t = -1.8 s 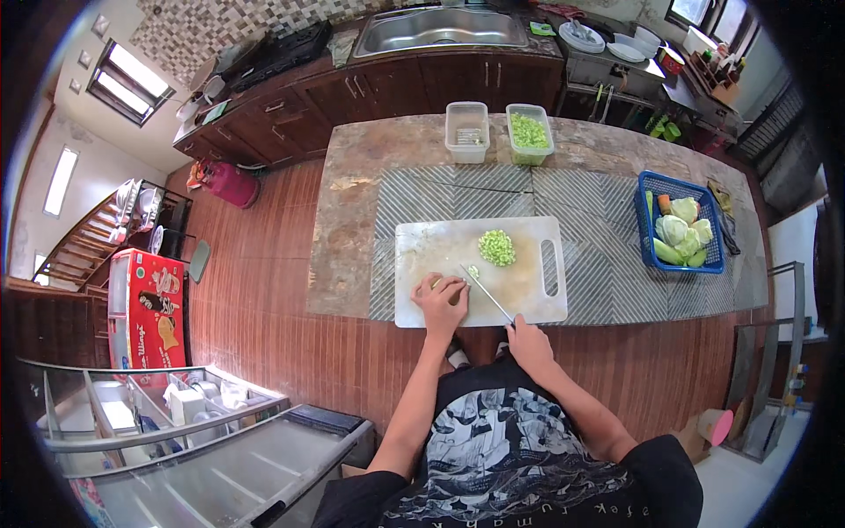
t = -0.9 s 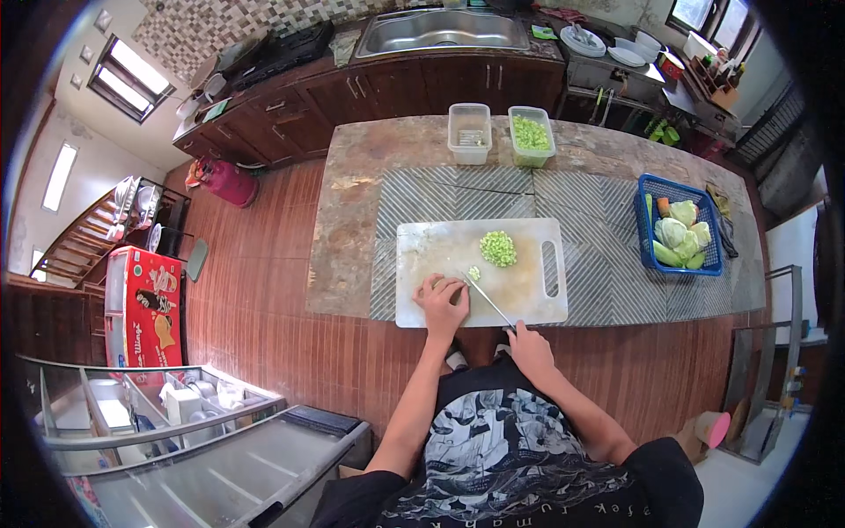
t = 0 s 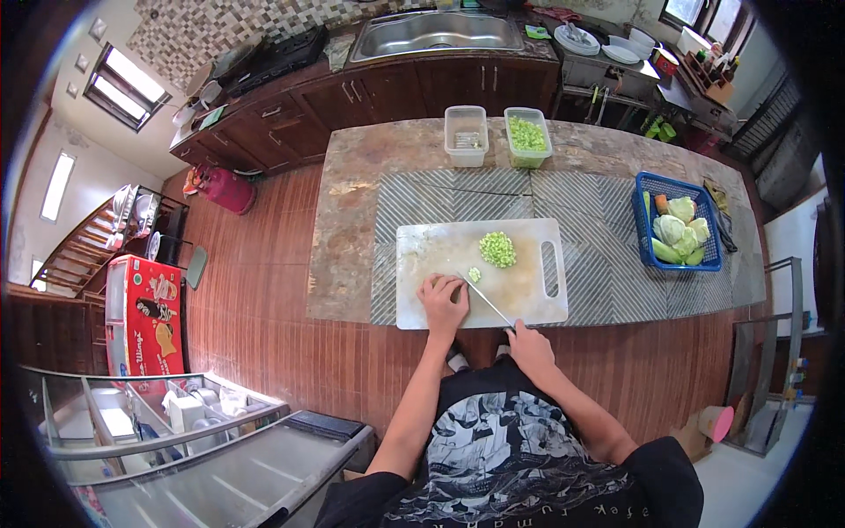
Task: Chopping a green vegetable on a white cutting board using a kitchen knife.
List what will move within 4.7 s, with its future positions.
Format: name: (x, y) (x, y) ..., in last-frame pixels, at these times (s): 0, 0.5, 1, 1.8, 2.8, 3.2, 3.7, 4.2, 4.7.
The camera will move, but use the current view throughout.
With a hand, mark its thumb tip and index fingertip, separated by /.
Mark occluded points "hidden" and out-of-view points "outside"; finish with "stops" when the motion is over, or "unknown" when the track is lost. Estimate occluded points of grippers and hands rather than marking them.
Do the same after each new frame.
kitchen knife with black handle: (492, 306) (496, 305) (483, 294) (501, 296) (525, 300) (528, 300) (531, 303) (527, 316) (529, 318)
cucumber end piece: hidden hidden hidden (447, 279) hidden hidden hidden (447, 257) (447, 257)
left hand: (464, 287)/(462, 284) (465, 283)/(462, 280) (463, 283)/(462, 281) (472, 290)/(469, 273) (456, 266)/(454, 263) (465, 270)/(459, 272) (466, 274)/(462, 271) (489, 291)/(486, 289) (492, 293)/(488, 288)
right hand: (507, 333)/(519, 333) (510, 332)/(522, 332) (496, 319)/(507, 319) (510, 321)/(523, 315) (540, 329)/(550, 321) (541, 328)/(551, 321) (542, 331)/(552, 323) (539, 338)/(545, 336) (539, 338)/(544, 337)

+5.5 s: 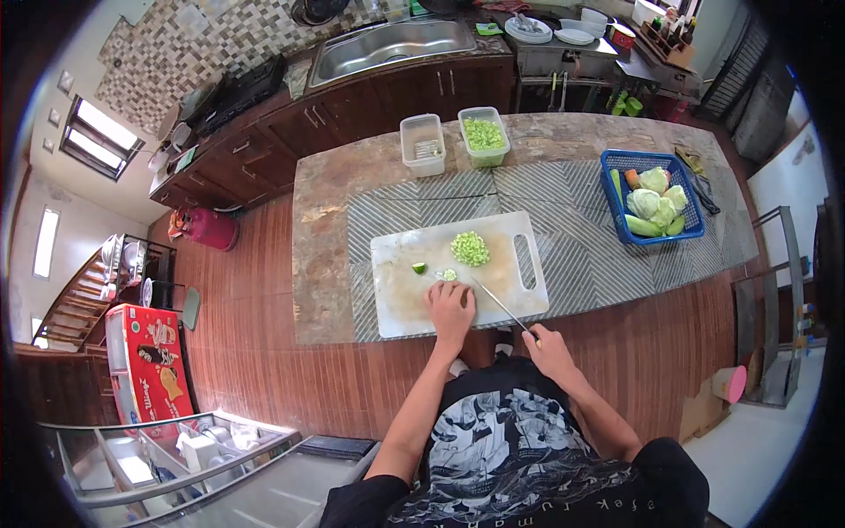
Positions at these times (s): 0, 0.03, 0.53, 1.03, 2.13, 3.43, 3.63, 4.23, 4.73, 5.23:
kitchen knife with black handle: (508, 313) (507, 313) (498, 304) (499, 309) (496, 308) (501, 315) (502, 317) (506, 286) (510, 268) (511, 274)
left hand: (469, 293)/(466, 289) (469, 293)/(466, 289) (470, 293)/(467, 289) (469, 294)/(467, 290) (465, 297)/(464, 294) (465, 296)/(464, 294) (465, 297)/(463, 294) (463, 297)/(461, 294) (444, 297)/(439, 291) (486, 282)/(468, 254)
right hand: (523, 335)/(529, 336) (523, 336)/(529, 336) (517, 327)/(525, 327) (519, 331)/(527, 332) (513, 331)/(523, 333) (522, 335)/(531, 340) (523, 337)/(532, 342) (527, 302)/(537, 305) (533, 271)/(541, 273) (539, 282)/(544, 295)

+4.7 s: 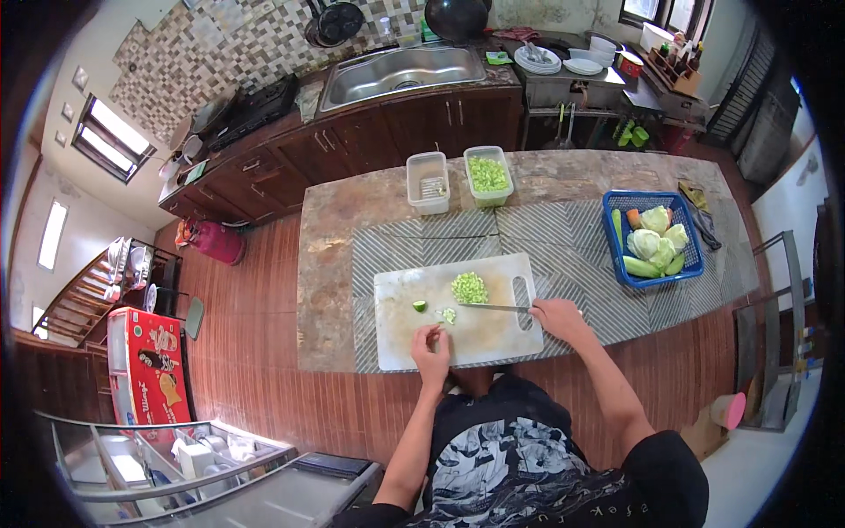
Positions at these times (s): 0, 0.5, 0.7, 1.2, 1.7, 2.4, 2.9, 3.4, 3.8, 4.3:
kitchen knife with black handle: (507, 308) (508, 313) (511, 312) (501, 322) (489, 331) (494, 329) (500, 331) stops
left hand: (442, 333)/(437, 328) (483, 320)/(466, 293) (477, 321)/(460, 295) (439, 330)/(436, 323) (440, 329)/(436, 327) (447, 333)/(445, 327) (437, 332)/(438, 325) stops
right hand: (530, 311)/(537, 313) (535, 322)/(539, 334) (540, 324)/(544, 335) (528, 339)/(533, 344) (507, 350)/(517, 349) (512, 349)/(520, 348) (517, 352)/(526, 352) stops

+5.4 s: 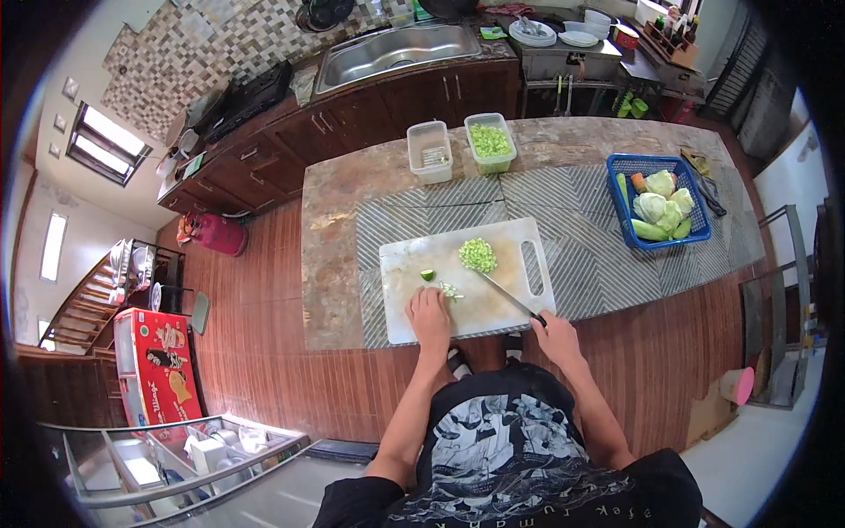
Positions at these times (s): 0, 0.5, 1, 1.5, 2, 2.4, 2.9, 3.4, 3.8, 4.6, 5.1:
kitchen knife with black handle: (515, 301) (517, 303) (515, 307) (512, 312) (511, 313) (510, 312) (503, 308) (504, 315) (501, 310) stops
left hand: (442, 296)/(437, 292) (468, 292)/(466, 292) (475, 294)/(471, 289) (472, 293)/(469, 287) (473, 294)/(470, 289) (473, 294)/(471, 290) (472, 294)/(469, 290) (472, 296)/(467, 293) stops
right hand: (532, 322)/(540, 322) (535, 326)/(542, 327) (531, 331)/(538, 329) (528, 336)/(537, 336) (527, 337)/(536, 335) (525, 338)/(535, 335) (516, 334)/(528, 334) (519, 338)/(530, 337) (514, 335)/(526, 335) stops

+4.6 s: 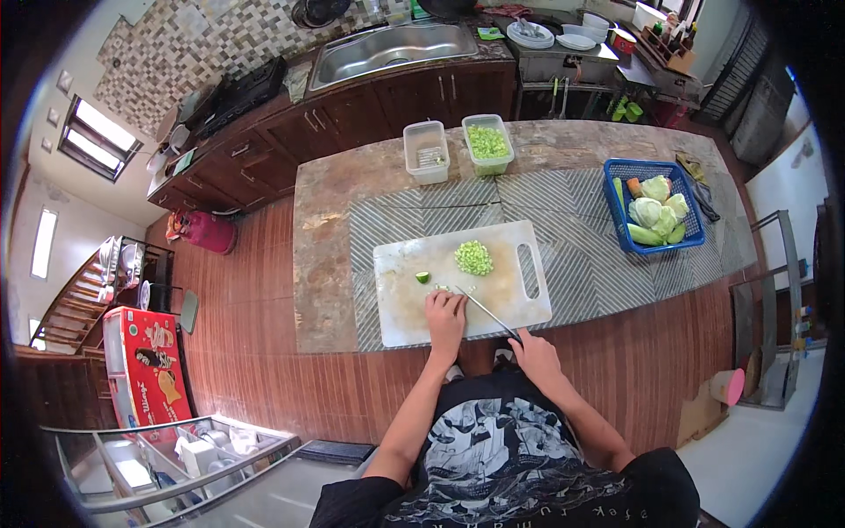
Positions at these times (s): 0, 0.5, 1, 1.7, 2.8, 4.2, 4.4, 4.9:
kitchen knife with black handle: (494, 317) (490, 314) (488, 299) (509, 307) (505, 281) stops
left hand: (464, 300)/(461, 298) (463, 301)/(462, 298) (464, 300)/(462, 298) (450, 307)/(456, 296) (437, 316)/(439, 308) (428, 300)/(425, 293) stops
right hand: (510, 341)/(521, 340) (507, 338)/(518, 337) (504, 321)/(516, 321) (529, 318)/(536, 315) (527, 284)/(533, 280) (534, 305)/(538, 305) stops

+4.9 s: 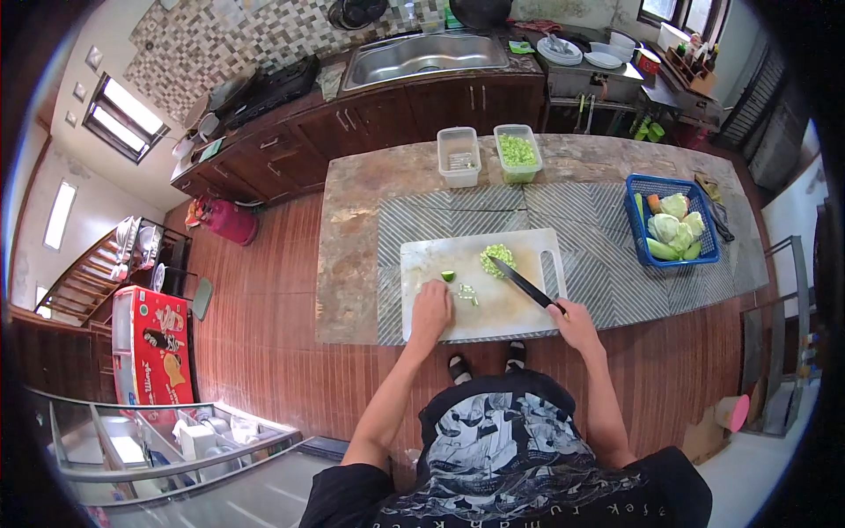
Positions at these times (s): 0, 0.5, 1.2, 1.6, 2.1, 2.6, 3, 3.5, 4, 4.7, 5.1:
kitchen knife with black handle: (527, 285) (529, 284) (528, 287) (532, 288) (532, 295) (522, 315) (516, 320) (511, 316) stops
left hand: (448, 295)/(445, 291) (485, 298)/(485, 295) (478, 299)/(478, 296) (491, 300)/(489, 295) (491, 302)/(491, 297) (490, 303)/(490, 300) stops
right hand: (550, 307)/(556, 311) (551, 306)/(556, 308) (551, 309)/(555, 311) (554, 310)/(557, 313) (552, 318)/(557, 322) (537, 348)/(545, 345) (529, 350)/(537, 349) (524, 347)/(533, 348) stops

